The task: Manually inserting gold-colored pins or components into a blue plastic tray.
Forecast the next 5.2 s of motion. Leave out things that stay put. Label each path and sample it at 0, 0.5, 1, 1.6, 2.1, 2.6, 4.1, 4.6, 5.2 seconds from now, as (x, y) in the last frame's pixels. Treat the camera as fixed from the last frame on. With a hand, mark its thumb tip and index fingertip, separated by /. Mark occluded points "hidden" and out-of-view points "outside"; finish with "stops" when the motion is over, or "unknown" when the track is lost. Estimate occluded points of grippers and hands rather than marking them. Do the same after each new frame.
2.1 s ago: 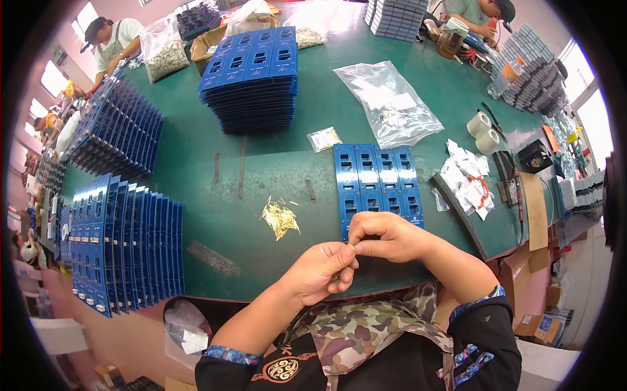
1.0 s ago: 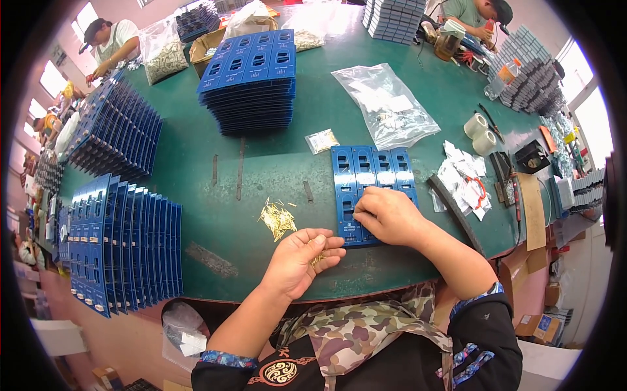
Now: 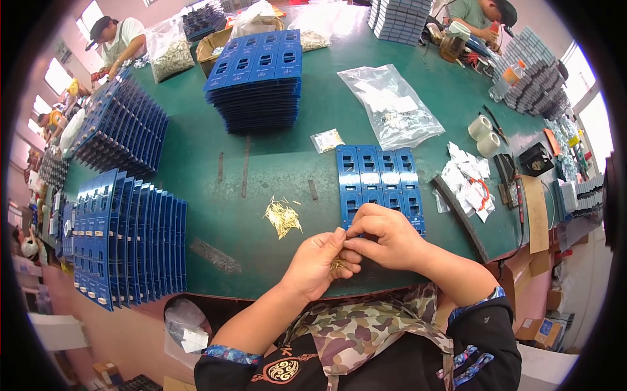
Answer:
handful of gold pins: (335, 265) (321, 260) (322, 261) (320, 257) (318, 255) (321, 256) (331, 275) (321, 253) (321, 253)
left hand: (338, 228)/(353, 245) (323, 233)/(337, 239) (323, 229)/(339, 239) (321, 231)/(335, 233) (318, 224)/(333, 230) (320, 228)/(337, 233) (349, 248)/(350, 261) (324, 230)/(335, 225) (323, 231)/(333, 226)
right hand: (352, 245)/(352, 238) (365, 205)/(368, 203) (361, 205)/(365, 203) (359, 208)/(363, 206) (367, 217)/(361, 211) (353, 224)/(349, 215) (358, 251)/(356, 246) (367, 203)/(370, 200) (360, 209)/(363, 207)

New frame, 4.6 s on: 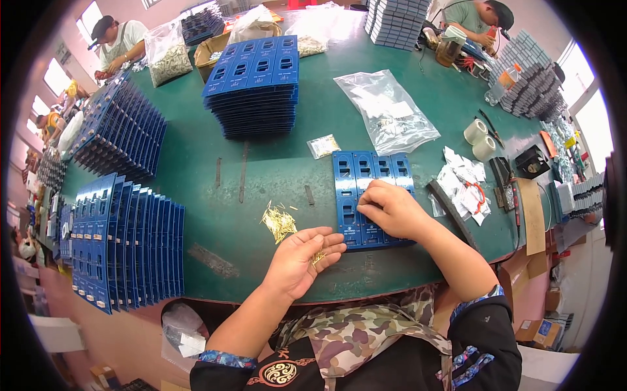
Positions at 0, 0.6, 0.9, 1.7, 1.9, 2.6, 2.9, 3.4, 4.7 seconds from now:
left hand: (321, 235)/(331, 230) (320, 236)/(330, 231) (315, 232)/(326, 237) (324, 236)/(339, 245) (327, 233)/(344, 243) (314, 229)/(330, 242) (311, 226)/(328, 241) (310, 224)/(326, 238) (315, 233)/(321, 225)
right hand: (363, 208)/(366, 205) (356, 214)/(359, 212) (361, 221)/(359, 216) (340, 241)/(336, 235) (355, 211)/(357, 209) (359, 207)/(362, 205) (356, 212)/(359, 208) (363, 219)/(360, 214) (378, 210)/(381, 208)

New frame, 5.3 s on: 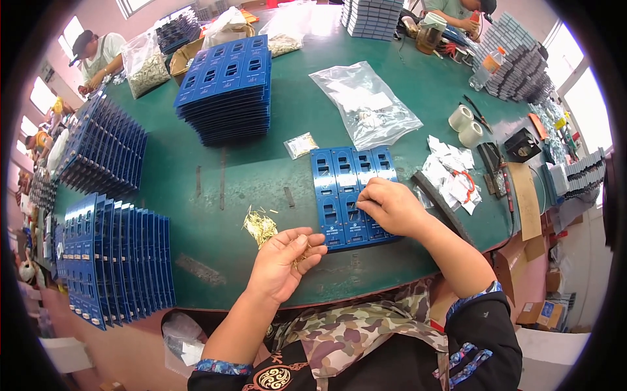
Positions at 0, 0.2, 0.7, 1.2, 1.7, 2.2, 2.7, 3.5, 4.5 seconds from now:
handful of gold pins: (297, 262) (299, 263) (302, 265) (313, 268) (327, 277) (326, 276) (321, 275) (317, 273) (318, 271)
left hand: (302, 236)/(308, 231) (304, 236)/(310, 236) (306, 236)/(316, 239) (318, 246)/(330, 242) (334, 256)/(344, 257) (340, 254)/(348, 251) (331, 248)/(340, 251) (327, 250)/(336, 247) (325, 247)/(334, 246)
right hand: (362, 205)/(364, 203) (361, 206)/(363, 204) (359, 212)/(363, 209) (366, 216)/(360, 209) (351, 240)/(339, 231) (368, 210)/(371, 209) (364, 204)/(367, 203) (360, 209)/(365, 206) (370, 216)/(363, 208)

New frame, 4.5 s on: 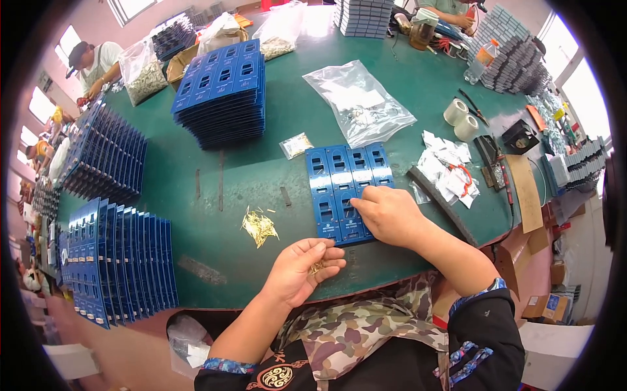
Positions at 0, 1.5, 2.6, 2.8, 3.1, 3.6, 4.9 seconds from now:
handful of gold pins: (315, 268) (321, 272) (318, 268) (318, 268) (314, 265) (316, 269) (333, 280)
left hand: (322, 244)/(331, 243) (332, 249)/(339, 246) (323, 249)/(333, 242) (323, 249)/(331, 242) (314, 247)/(326, 239) (323, 248)/(332, 240) (345, 257)/(352, 265)
right hand: (366, 212)/(359, 205) (362, 209)/(366, 207) (359, 208)/(361, 207) (359, 207)/(359, 204) (365, 207)/(358, 199) (357, 222)/(349, 214) (353, 260)/(342, 252)

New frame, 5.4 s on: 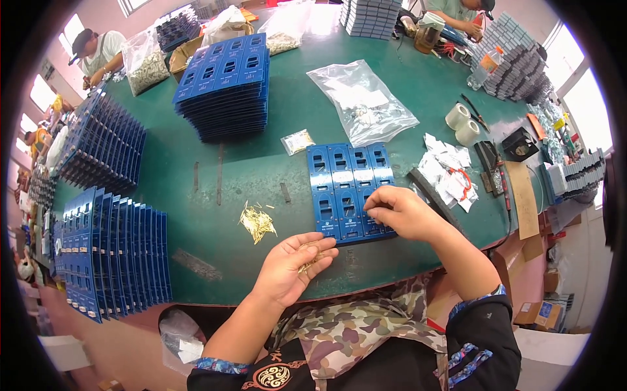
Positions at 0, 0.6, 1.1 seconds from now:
handful of gold pins: (305, 267) (329, 264) (309, 262)
left hand: (315, 246)/(321, 236) (335, 246)/(343, 241) (317, 244)/(323, 237)
right hand: (373, 214)/(371, 210) (357, 247)/(345, 237) (358, 213)/(359, 210)

